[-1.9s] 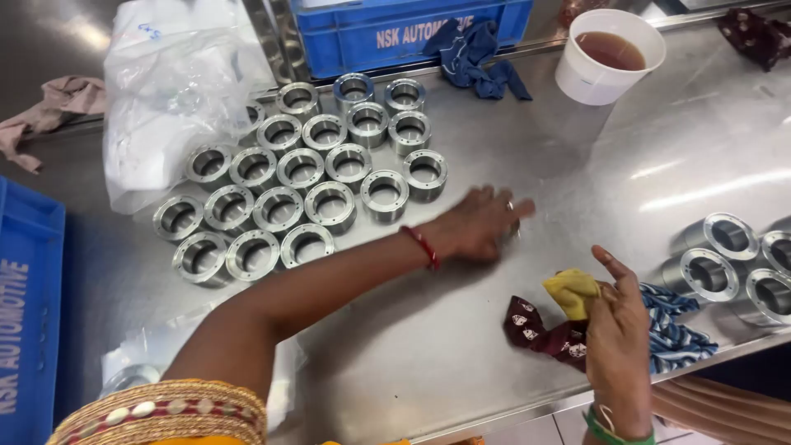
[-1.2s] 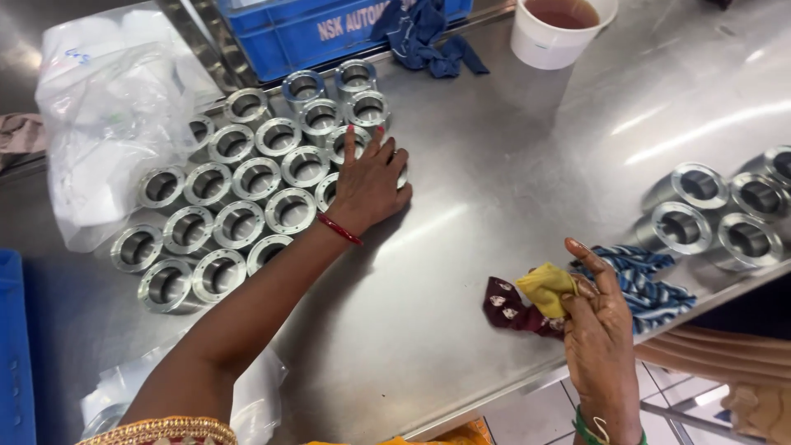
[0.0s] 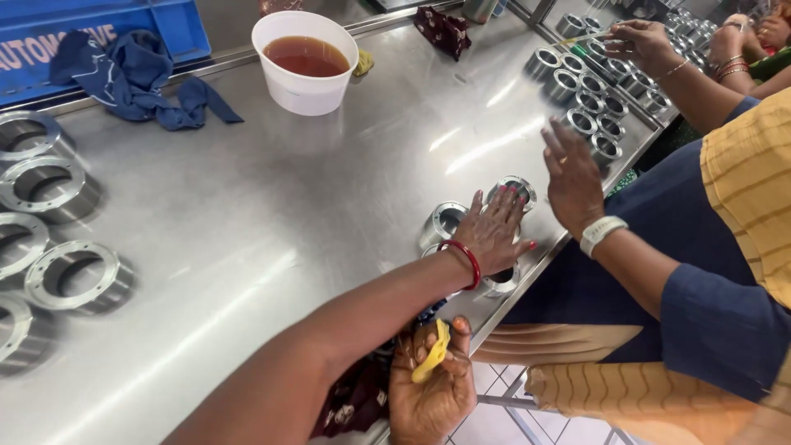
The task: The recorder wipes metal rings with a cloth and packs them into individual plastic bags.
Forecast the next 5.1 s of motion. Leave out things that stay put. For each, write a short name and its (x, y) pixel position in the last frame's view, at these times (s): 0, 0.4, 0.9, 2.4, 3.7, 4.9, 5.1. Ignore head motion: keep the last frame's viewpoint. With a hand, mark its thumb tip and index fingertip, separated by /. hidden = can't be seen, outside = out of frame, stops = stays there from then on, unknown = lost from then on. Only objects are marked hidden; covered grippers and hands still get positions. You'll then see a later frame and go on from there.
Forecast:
yellow cloth: (433, 352) (429, 348) (444, 311) outside (343, 417) (364, 429) (358, 438)
metal ring: hidden hidden (259, 364) outside outside stops
metal ring: (445, 224) (409, 231) (267, 280) (167, 421) outside outside outside
metal ring: (501, 278) (457, 285) (306, 356) outside stops
metal ring: (456, 281) (456, 281) (456, 281) (456, 281) (456, 281) (256, 400) (276, 405)
metal ring: (513, 195) (481, 208) (347, 241) outside stops
left hand: (532, 244)/(523, 198) (488, 252)/(491, 210) (365, 293)/(368, 244) outside (113, 409)/(128, 354) outside/(237, 355) outside/(278, 359)
right hand: (449, 357)/(459, 323) (442, 354)/(450, 321) (456, 309)/(467, 297) outside/(196, 404) (337, 432)/(342, 365) (360, 427)/(380, 363) (355, 439)/(372, 372)

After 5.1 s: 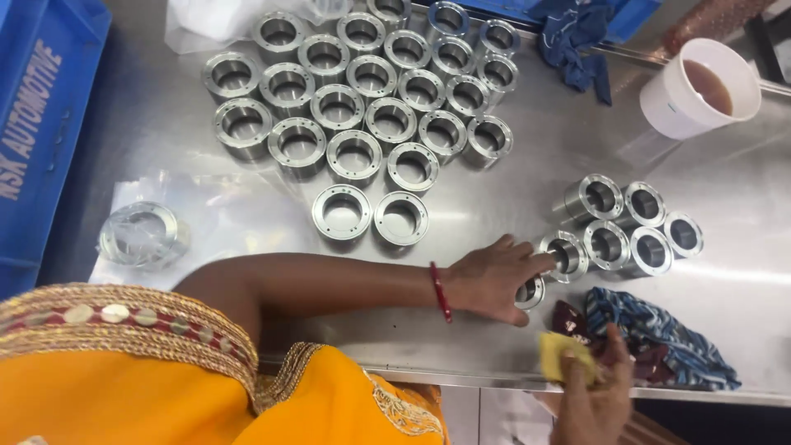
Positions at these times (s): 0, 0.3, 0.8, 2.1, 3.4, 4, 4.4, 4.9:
yellow cloth: (565, 358) (505, 334) (593, 340) (610, 338) (629, 268) (715, 123) outside outside
metal ring: (526, 290) (528, 339) (442, 215) stops
metal ring: (606, 244) (606, 244) (606, 244) (623, 247) (598, 200) (569, 100) (569, 73) (569, 73)
metal ring: (596, 198) (596, 198) (596, 198) (596, 198) (596, 198) (596, 198) (717, 178) (610, 264)
left hand: (519, 322)/(552, 263) (523, 365)/(553, 306) (482, 244)/(499, 213) (596, 282)/(624, 228) (518, 239)/(577, 209) (527, 145)/(551, 114) (563, 249)/(615, 192) (535, 299)/(556, 257)
right hand: (568, 356)/(608, 327) (549, 339)/(562, 276) (603, 348)/(638, 313) (626, 336)/(626, 323) (647, 279)/(652, 241) (715, 126)/(724, 113) outside outside

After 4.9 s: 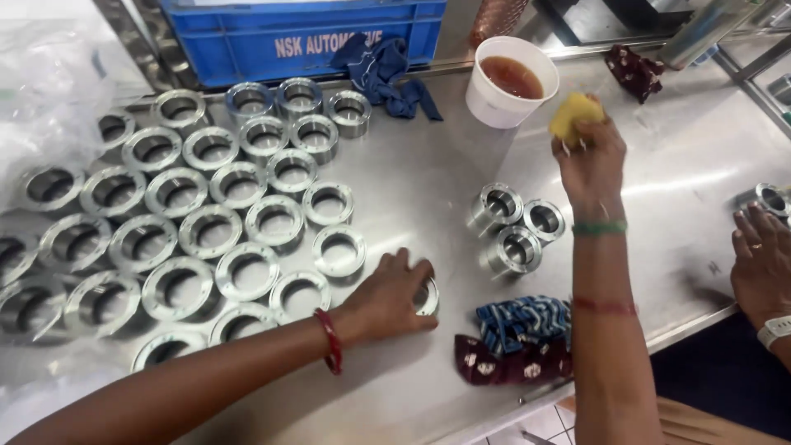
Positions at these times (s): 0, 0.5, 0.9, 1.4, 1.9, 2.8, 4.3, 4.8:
yellow cloth: (575, 117) (425, 339) (486, 334) (516, 355) (431, 343) (533, 359) (410, 360) (508, 328)
metal ring: (420, 297) (404, 401) (397, 259) (308, 167) stops
metal ring: (498, 206) (498, 206) (498, 206) (499, 226) (426, 382) (346, 195) stops
metal ring: (514, 251) (514, 251) (514, 251) (514, 251) (514, 251) (491, 289) (336, 237) (336, 237)
metal ring: (543, 221) (543, 221) (543, 221) (543, 221) (543, 221) (543, 221) (418, 380) (335, 293)
left hand: (423, 327)/(429, 275) (445, 339)/(435, 313) (413, 257)/(429, 215) (486, 245)/(521, 204) (439, 385)/(441, 312) (508, 305)/(499, 266) (435, 402)/(432, 318) (402, 285)/(415, 267)
right hand: (583, 126)/(590, 98) (456, 354)/(455, 284) (492, 343)/(510, 293) (525, 350)/(544, 316) (465, 366)/(468, 297) (536, 361)/(564, 323) (444, 374)/(444, 305) (520, 338)/(530, 298)

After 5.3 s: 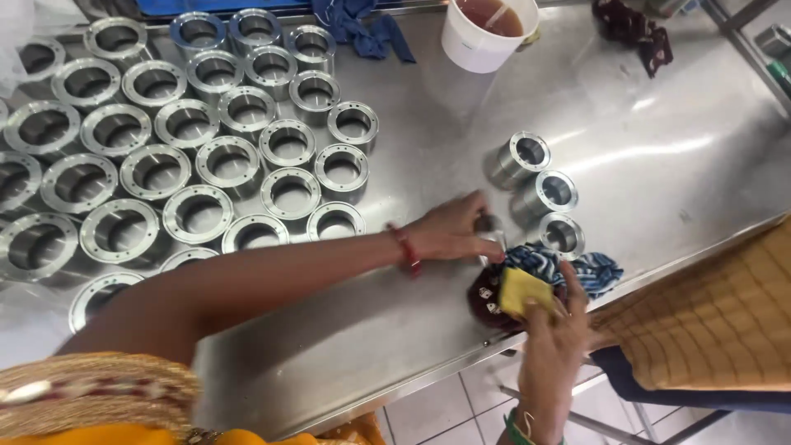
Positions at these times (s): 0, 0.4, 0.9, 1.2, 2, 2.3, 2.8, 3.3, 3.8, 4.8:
yellow cloth: (524, 293) (426, 297) (513, 303) (524, 310) (440, 314) (500, 322) (493, 317) (497, 305) (410, 304) (542, 349)
metal ring: (489, 235) (428, 308) (270, 314) stops
metal ring: (523, 156) (523, 156) (523, 156) (538, 179) (410, 354) (434, 180) (358, 85) stops
metal ring: (550, 195) (550, 195) (550, 195) (550, 195) (550, 195) (550, 195) (550, 195) (469, 234) (405, 324) (322, 288)
metal ring: (559, 235) (559, 235) (559, 235) (559, 235) (559, 235) (559, 235) (559, 235) (559, 235) (559, 235) (572, 245)
left hand: (500, 260)/(484, 219) (441, 349)/(455, 282) (433, 232)/(433, 213) (518, 212)/(563, 176) (442, 367)/(478, 297) (445, 204)/(477, 161) (508, 197)/(559, 164) (469, 259)/(486, 223) (421, 359)/(439, 292) (541, 250)/(576, 243)
right hand: (536, 294)/(570, 263) (461, 321)/(461, 257) (531, 312)/(545, 279) (540, 323)/(567, 294) (471, 334)/(476, 265) (515, 321)/(531, 298) (516, 328)/(521, 301) (516, 317)/(527, 285) (447, 324)/(453, 266) (544, 354)/(558, 326)

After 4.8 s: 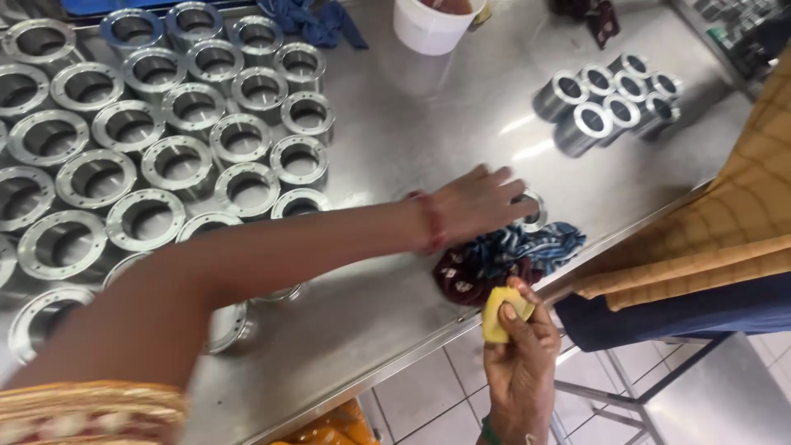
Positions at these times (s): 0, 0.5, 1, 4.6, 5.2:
yellow cloth: (504, 313) (505, 321) (398, 324) (413, 66) (413, 66)
bunch of blue patterned and maroon rags: (509, 260) (509, 260) (509, 260) (403, 210) (275, 353)
metal ring: (526, 210) (428, 241) (384, 324) (357, 199) (357, 199)
left hand: (499, 219)/(531, 208) (410, 274)/(446, 226) (388, 357)/(404, 329) outside outside
right hand: (506, 317)/(518, 290) (510, 319)/(526, 293) (414, 340)/(416, 259) (395, 199)/(412, 170) (252, 368)/(307, 313)

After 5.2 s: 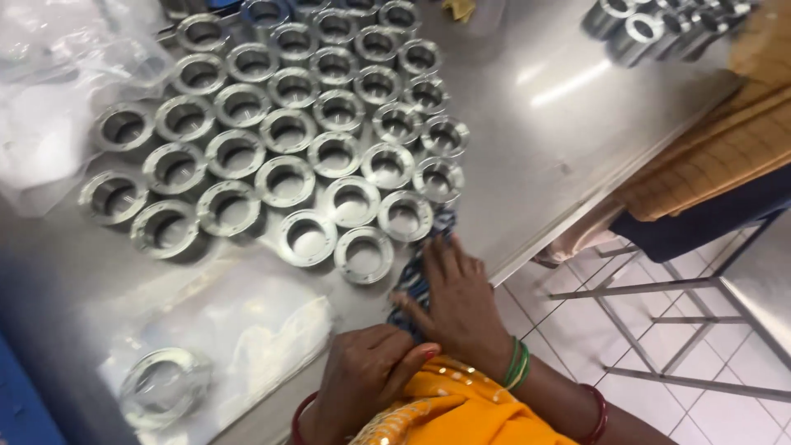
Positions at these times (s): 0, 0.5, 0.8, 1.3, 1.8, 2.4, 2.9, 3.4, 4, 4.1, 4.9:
bunch of blue patterned and maroon rags: (423, 274) (600, 143) (537, 177) (671, 103) (525, 198) (441, 290) (466, 292) (514, 270) stops
metal ring: (363, 255) (363, 255) (363, 255) (363, 255) (363, 255) (363, 255) (363, 255) (363, 255) (353, 274) (372, 290) (379, 315)
left hand: (435, 351)/(404, 360) (442, 330)/(411, 341) (503, 307)/(479, 312) (501, 291)/(481, 294) (511, 241)/(472, 203) (449, 247)/(446, 242) (453, 264)/(418, 218) (319, 325)/(279, 306) (295, 318)/(264, 307) (274, 326)/(262, 314) (302, 389)/(270, 395)
right hand: (405, 290)/(436, 240) (588, 130)/(611, 128) (526, 169)/(538, 143) (664, 80)/(696, 80) (509, 208)/(532, 183) (451, 292)/(443, 267) (497, 259)/(490, 231) unknown

